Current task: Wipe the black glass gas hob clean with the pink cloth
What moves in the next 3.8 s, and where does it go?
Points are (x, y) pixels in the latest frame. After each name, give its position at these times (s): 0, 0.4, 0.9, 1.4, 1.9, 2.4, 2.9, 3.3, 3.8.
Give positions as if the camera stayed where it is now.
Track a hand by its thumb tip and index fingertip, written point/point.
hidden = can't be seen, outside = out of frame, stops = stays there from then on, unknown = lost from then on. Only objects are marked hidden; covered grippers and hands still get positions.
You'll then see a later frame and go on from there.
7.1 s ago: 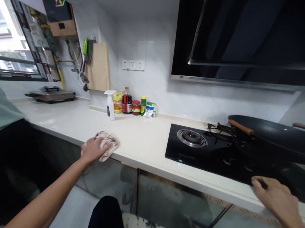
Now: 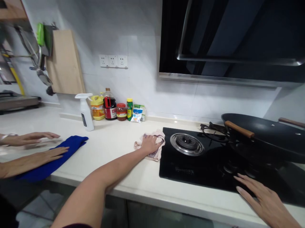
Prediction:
pink cloth with purple print: (152, 145) (158, 174) (163, 156) (165, 139) (168, 155) (179, 173) (168, 166) (169, 143) (174, 134)
left hand: (161, 142)/(158, 139) (166, 172)/(167, 164) (174, 154)/(172, 148) (174, 136)/(169, 133) (181, 154)/(175, 149) (187, 168)/(181, 151) (157, 142)/(158, 142) (158, 149)/(159, 148) (157, 152)/(157, 152)
right hand: (238, 192)/(234, 178) (238, 191)/(233, 177) (237, 191)/(233, 178) (238, 191)/(234, 178) (238, 191)/(234, 178) (210, 181)/(205, 172) (164, 164)/(168, 157) (164, 140)/(167, 137) (172, 129)/(178, 129)

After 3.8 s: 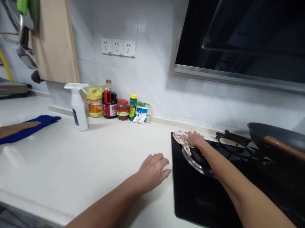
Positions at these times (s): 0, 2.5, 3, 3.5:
pink cloth with purple print: (184, 141) (185, 147) (201, 151) (221, 155)
left hand: (169, 170)/(168, 168) (169, 172)/(170, 171) (168, 175)/(169, 172) (167, 163)/(167, 160)
right hand: (183, 136)/(189, 135) (178, 137)/(180, 137) unknown

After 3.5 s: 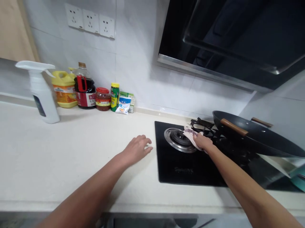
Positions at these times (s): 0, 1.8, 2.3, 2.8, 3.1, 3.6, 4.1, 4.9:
pink cloth with purple print: (193, 137) (169, 143) (169, 143) (163, 160) (173, 165) (192, 150) (197, 143) (180, 128)

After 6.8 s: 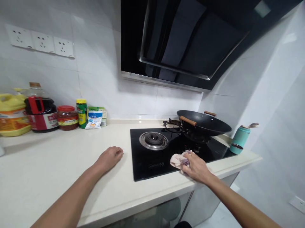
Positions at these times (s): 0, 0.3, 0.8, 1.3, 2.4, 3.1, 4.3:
pink cloth with purple print: (181, 161) (164, 150) (178, 142) hidden (157, 163) hidden (163, 162)
left hand: (122, 153)/(122, 155) (121, 153)/(121, 156) (124, 157)/(125, 159) (126, 161)/(128, 163) (123, 153)/(123, 155) stops
right hand: (183, 165)/(182, 159) (167, 154)/(167, 148) (172, 138)/(176, 137) unknown

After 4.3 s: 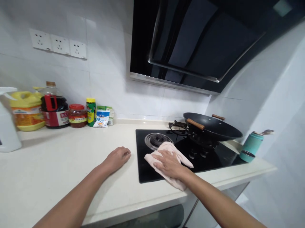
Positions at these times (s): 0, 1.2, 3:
pink cloth with purple print: (169, 163) (151, 132) (188, 141)
right hand: (154, 163)/(151, 155) (144, 130)/(144, 128) (178, 136)/(182, 136)

